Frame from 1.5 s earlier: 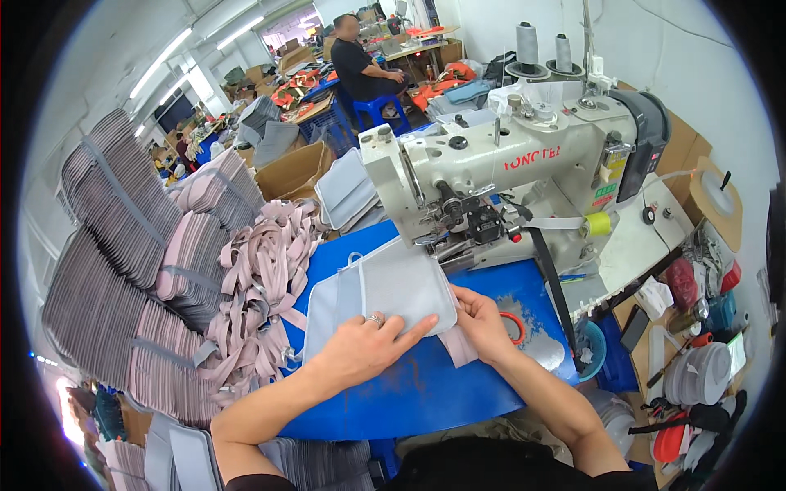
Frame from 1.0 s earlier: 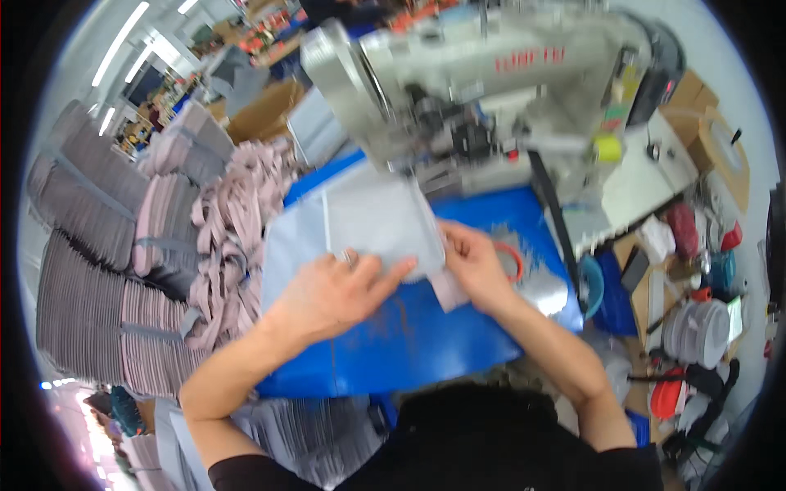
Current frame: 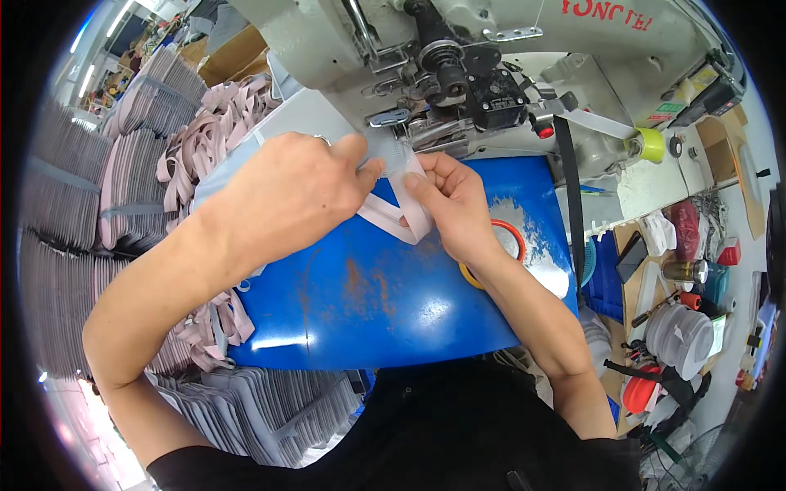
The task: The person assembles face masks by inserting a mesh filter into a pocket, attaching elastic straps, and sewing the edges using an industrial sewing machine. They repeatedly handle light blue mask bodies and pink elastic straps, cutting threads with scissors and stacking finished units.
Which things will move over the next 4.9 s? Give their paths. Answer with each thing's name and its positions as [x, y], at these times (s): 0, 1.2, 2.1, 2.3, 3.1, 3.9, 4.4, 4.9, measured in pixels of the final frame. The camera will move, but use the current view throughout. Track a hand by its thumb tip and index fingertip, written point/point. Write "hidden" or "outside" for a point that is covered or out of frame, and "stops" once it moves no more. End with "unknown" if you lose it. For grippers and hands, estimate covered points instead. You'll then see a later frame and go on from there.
light blue mesh-pocket panel with pink back: [307, 125] [373, 241] [341, 141] [335, 133] [335, 210] [337, 219] [318, 227] [329, 220]
pink fabric strap: [405, 223] [437, 220] [379, 238] [382, 238] [450, 280] [437, 220] [420, 209] [426, 205]
left hand: [332, 191]/[371, 161] [372, 341]/[425, 314] [333, 191]/[371, 166] [337, 190]/[370, 161] [433, 222]/[420, 187] [401, 290]/[423, 256] [376, 276]/[386, 247] [374, 281]/[389, 253]
right hand: [406, 179]/[399, 168] [427, 234]/[414, 211] [407, 176]/[400, 164] [407, 175]/[401, 165] [429, 216]/[427, 186] [443, 264]/[448, 249] [421, 257]/[441, 250] [405, 257]/[426, 254]

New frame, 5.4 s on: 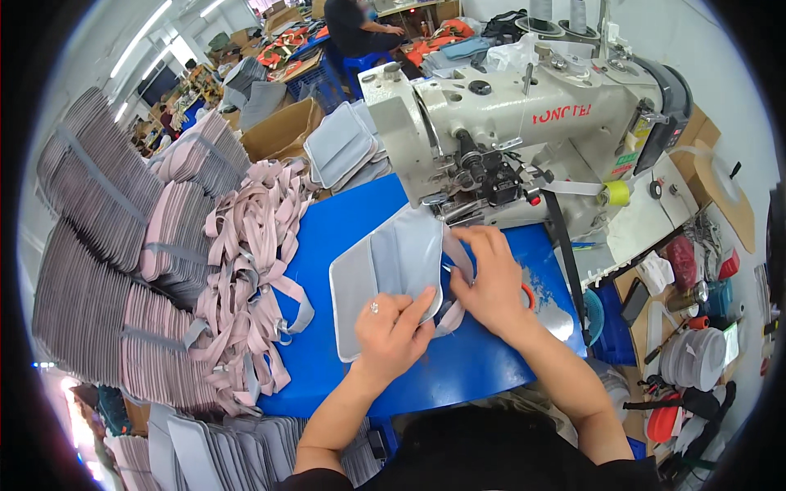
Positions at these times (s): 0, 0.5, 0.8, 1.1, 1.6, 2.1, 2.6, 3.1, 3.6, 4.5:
light blue mesh-pocket panel with pink back: [386, 274] [390, 274] [400, 277] [401, 266] [383, 227] [401, 227] [408, 225] [401, 218] [404, 216] [409, 214]
pink fabric strap: [459, 264] [458, 278] [468, 284] [466, 276] [439, 261] [413, 271] [419, 267] [435, 262] stops
left hand: [419, 317]/[432, 290] [433, 316]/[452, 293] [443, 320]/[463, 296] [442, 313]/[465, 290] [428, 255]/[441, 236] [396, 260]/[428, 232] [396, 256]/[426, 231] [411, 248]/[419, 230] [413, 243]/[419, 228] [412, 235]/[413, 226]
right hand: [457, 273]/[460, 237] [463, 298]/[454, 276] [462, 300]/[457, 286] [455, 298]/[450, 280] [439, 239]/[436, 235] [424, 241]/[435, 234] [441, 248]/[447, 237] [453, 233]/[453, 228] [449, 233]/[450, 232] [444, 225]/[444, 222]

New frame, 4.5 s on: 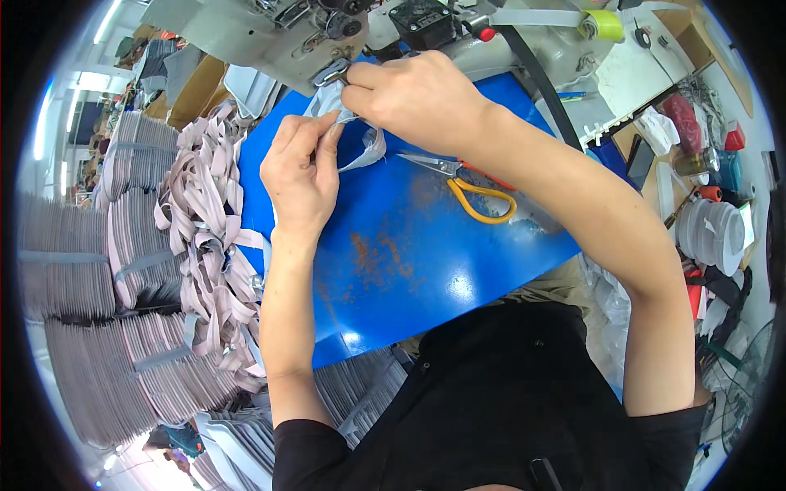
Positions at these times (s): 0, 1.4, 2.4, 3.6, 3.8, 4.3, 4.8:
right hand: [372, 103]/[370, 98] [376, 100]/[369, 89] [375, 101]/[365, 90] [380, 106]/[378, 98] [383, 103]/[378, 94] [388, 108]/[389, 102] [377, 107]/[376, 103]

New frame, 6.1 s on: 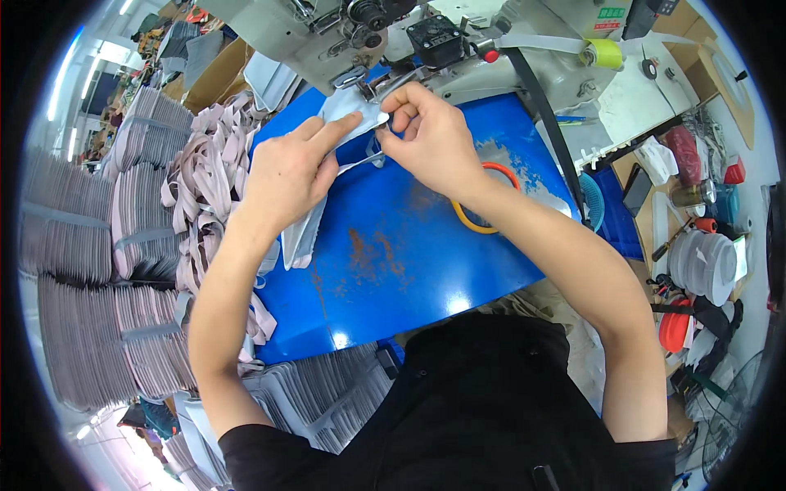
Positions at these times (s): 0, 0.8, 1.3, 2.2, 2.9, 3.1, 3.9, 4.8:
light blue mesh-pocket panel with pink back: [334, 115] [336, 116] [323, 152] [325, 175] [390, 207] [387, 202] [380, 203] [350, 200]
left hand: [330, 154]/[363, 117] [332, 160]/[367, 118] [329, 154]/[367, 123] [356, 149]/[365, 113] [391, 141]/[379, 126] [388, 152]/[373, 120] [359, 151]/[361, 115] [285, 218]/[275, 187]
right hand: [384, 139]/[389, 114] [364, 145]/[388, 131] [383, 141]/[378, 132] [380, 122]/[379, 127] [386, 121]/[377, 125] [392, 138]/[392, 137] [392, 129]/[374, 128] [451, 109]/[435, 126]

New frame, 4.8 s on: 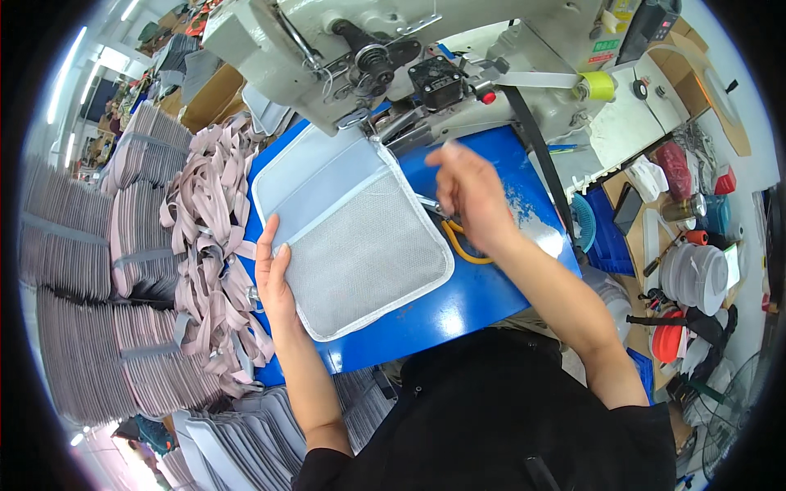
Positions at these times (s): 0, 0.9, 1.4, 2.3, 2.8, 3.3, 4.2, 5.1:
light blue mesh-pocket panel with pink back: [350, 231] [326, 192] [321, 161] [298, 241] [298, 250] [257, 266] [397, 286] [378, 329]
scissors with red and yellow handles: [457, 230] [457, 230] [457, 230] [458, 223] [450, 245] [401, 238] [451, 227] [451, 227]
plain light blue fabric panel: hidden hidden hidden hidden hidden hidden [230, 464] [207, 382]
left hand: [287, 249]/[277, 216] [262, 187]/[251, 165] [267, 177]/[268, 164] [270, 275]/[268, 261] [263, 287]/[268, 273] [253, 312]/[240, 294] [362, 284]/[347, 277] [257, 417]/[218, 411]
right hand: [449, 147]/[432, 161] [395, 162]/[382, 159] unknown

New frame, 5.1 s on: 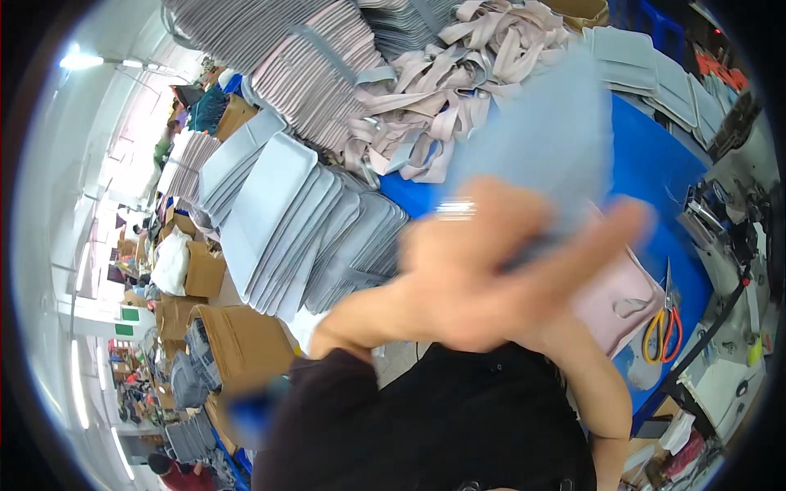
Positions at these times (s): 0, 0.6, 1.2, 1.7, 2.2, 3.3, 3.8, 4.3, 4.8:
light blue mesh-pocket panel with pink back: [608, 295] [618, 249] [613, 230] [613, 250] [625, 263] [660, 231] hidden hidden hidden
plain light blue fabric panel: [540, 153] [568, 309] [570, 286] [573, 305] [584, 307] [609, 266] [631, 225] [628, 221] [638, 220]
left hand: [530, 236]/[563, 194] [573, 210]/[563, 225] [576, 196]/[577, 196] [576, 220]/[576, 215] [581, 230]/[579, 222] [643, 175]/[637, 165] [680, 161]/[690, 153] [673, 147]/[687, 146] [661, 206]/[683, 183]
right hand: [516, 262]/[544, 201] [591, 292]/[587, 289] [629, 267]/[632, 269] [625, 300]/[635, 304] [637, 316]/[650, 324] [646, 291]/[645, 286] [668, 252]/[660, 242] [679, 240]/[670, 229] [682, 231]/[672, 226]

